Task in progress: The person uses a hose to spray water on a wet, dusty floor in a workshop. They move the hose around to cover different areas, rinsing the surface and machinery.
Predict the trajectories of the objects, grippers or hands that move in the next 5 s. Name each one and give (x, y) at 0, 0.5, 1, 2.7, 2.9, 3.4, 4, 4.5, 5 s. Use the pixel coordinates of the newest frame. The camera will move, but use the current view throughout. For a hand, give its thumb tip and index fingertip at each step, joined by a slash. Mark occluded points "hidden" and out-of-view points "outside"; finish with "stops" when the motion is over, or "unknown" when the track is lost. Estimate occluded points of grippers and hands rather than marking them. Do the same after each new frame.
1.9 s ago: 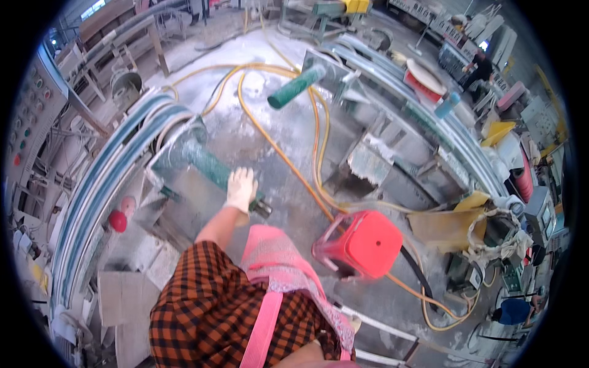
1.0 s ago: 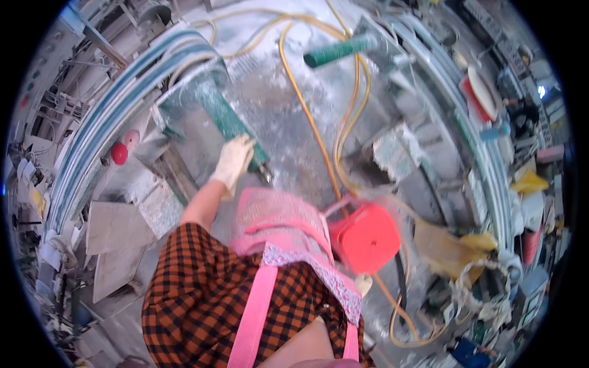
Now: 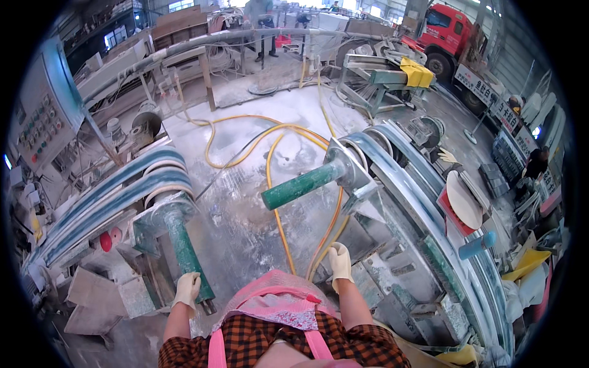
yellow hose with red stripe: (270, 175) (270, 175) (270, 175) (273, 199) (274, 199) (260, 182) (261, 170) (267, 181) (267, 157)
left hand: (199, 278)/(200, 276) (207, 249)/(205, 254) (233, 206)/(233, 211) (269, 184)/(264, 186) (268, 181)/(264, 183) (255, 179)/(252, 179) (258, 186)/(253, 186) (268, 194)/(260, 196) (247, 152)/(253, 160)
right hand: (331, 248)/(330, 245) (344, 233)/(344, 230) (350, 198)/(351, 197) (337, 178)/(340, 179) (338, 179)/(340, 180) (321, 200)/(322, 197) (317, 174)/(318, 173) (275, 159)/(277, 164) (263, 154)/(260, 160)

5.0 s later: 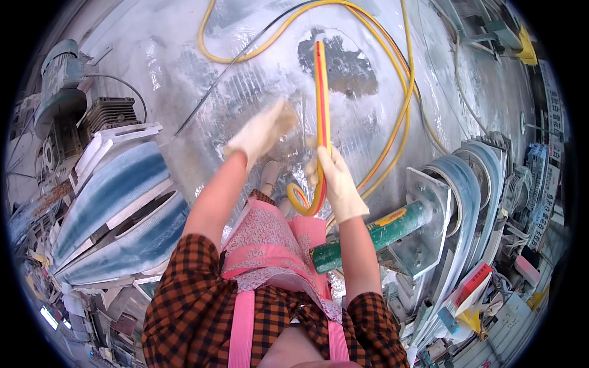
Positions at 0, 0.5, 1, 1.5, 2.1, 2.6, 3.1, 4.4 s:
yellow hose with red stripe: (323, 133) (303, 153) (319, 150) (277, 157) (249, 169) (266, 180) (271, 164) (255, 164)
left hand: (282, 106)/(290, 112) (304, 71)/(310, 79) (317, 74)/(323, 84) (231, 109)/(241, 109) (201, 133)/(206, 132) (227, 145)/(231, 144) (227, 117)/(235, 116) (198, 138)/(204, 134)
right hand: (322, 149)/(310, 145) (305, 201)/(294, 194) (316, 206)/(306, 198) (302, 197)/(295, 193) (281, 197)/(281, 192) (296, 206)/(294, 201) (300, 202)/(296, 198) (287, 183)/(287, 179)

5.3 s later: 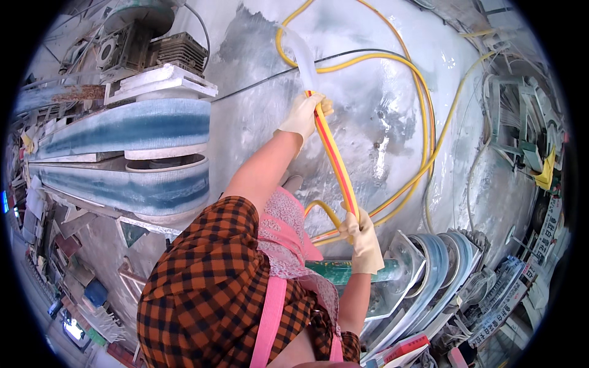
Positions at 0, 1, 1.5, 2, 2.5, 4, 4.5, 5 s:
yellow hose with red stripe: (337, 161) (335, 152) (326, 97) (295, 84) (287, 105) (269, 81) (275, 87) (289, 89)
left hand: (320, 96)/(324, 96) (307, 80)/(310, 81) (297, 51)/(301, 56) (253, 60)/(257, 64) (239, 90)/(245, 92) (227, 57)/(229, 58) (238, 65)/(241, 67) (252, 65)/(258, 67)
right hand: (351, 214)/(346, 207) (352, 200)/(345, 192) (346, 134)/(338, 137) (326, 101)/(319, 108) (320, 112)/(315, 121) (296, 97)/(292, 105) (304, 104)/(299, 110) (315, 106)/(309, 113)

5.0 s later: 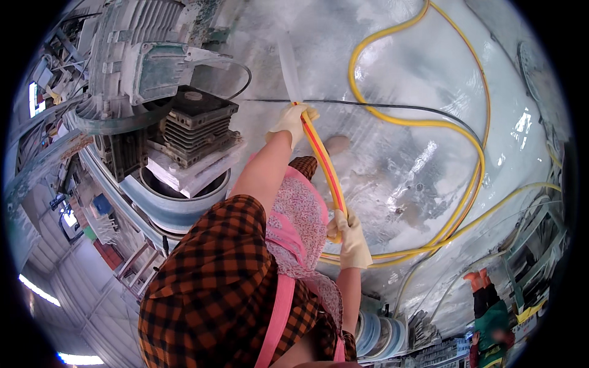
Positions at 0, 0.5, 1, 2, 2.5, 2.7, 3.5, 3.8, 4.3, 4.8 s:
yellow hose with red stripe: (327, 166) (327, 169) (341, 162) (374, 165) (372, 181) (376, 185) (392, 88) (393, 38) (396, 7) (413, 15)
left hand: (301, 106)/(308, 107) (303, 106)/(309, 107) (326, 85)/(330, 85) (380, 78)/(381, 78) (367, 97)/(370, 97) (371, 97)/(373, 98) (362, 15)/(365, 21) outside outside outside
right hand: (338, 211)/(332, 208) (338, 216)/(332, 212) (345, 214)/(339, 208) (362, 229)/(354, 219) (365, 243)/(359, 234) (366, 244)/(359, 236) (407, 155)/(393, 152) (423, 95)/(410, 96) (434, 65)/(420, 67) (442, 80)/(426, 82)

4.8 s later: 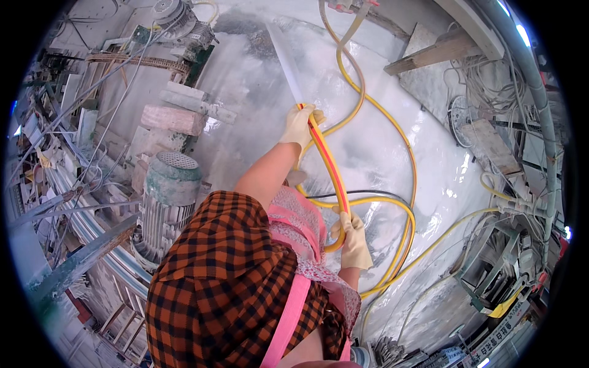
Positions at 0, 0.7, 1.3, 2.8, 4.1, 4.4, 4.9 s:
yellow hose with red stripe: (332, 168) (311, 195) (313, 183) (348, 242) (357, 231) (370, 233) (383, 234)
left hand: (311, 106)/(314, 107) (269, 159)/(279, 159) (280, 137)/(285, 139) (342, 190)/(347, 194) (370, 164)/(373, 168) (385, 165)/(388, 169) (394, 175)/(395, 177)
right hand: (344, 213)/(336, 211) (332, 225)/(328, 225) (330, 217)/(324, 217) (343, 281)/(341, 276) (349, 283)/(346, 273) (360, 283)/(355, 278) (375, 278)/(371, 272)

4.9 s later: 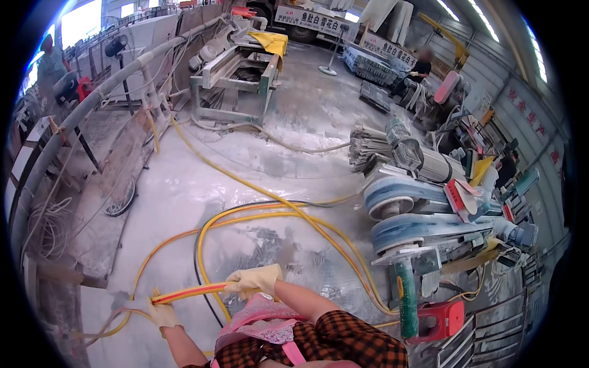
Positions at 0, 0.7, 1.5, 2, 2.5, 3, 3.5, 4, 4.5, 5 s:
yellow hose with red stripe: (190, 292) (190, 285) (177, 299) (183, 257) (213, 292) (235, 350) (215, 331) (202, 327) (201, 365) outside
left hand: (144, 297)/(151, 289) (143, 294)/(149, 286) (141, 313)/(144, 305) (196, 297)/(190, 298) (236, 299)/(227, 312) (256, 331)/(261, 329) (270, 330)/(276, 332) (260, 341)/(256, 345) (258, 357)/(264, 356) outside
right hand: (226, 290)/(227, 292) (225, 279)/(225, 281) (213, 292)/(219, 295) (200, 263)/(205, 269) (194, 296)/(202, 300) (223, 361)/(234, 361) (156, 317)/(163, 322) (135, 301)/(143, 310) outside outside

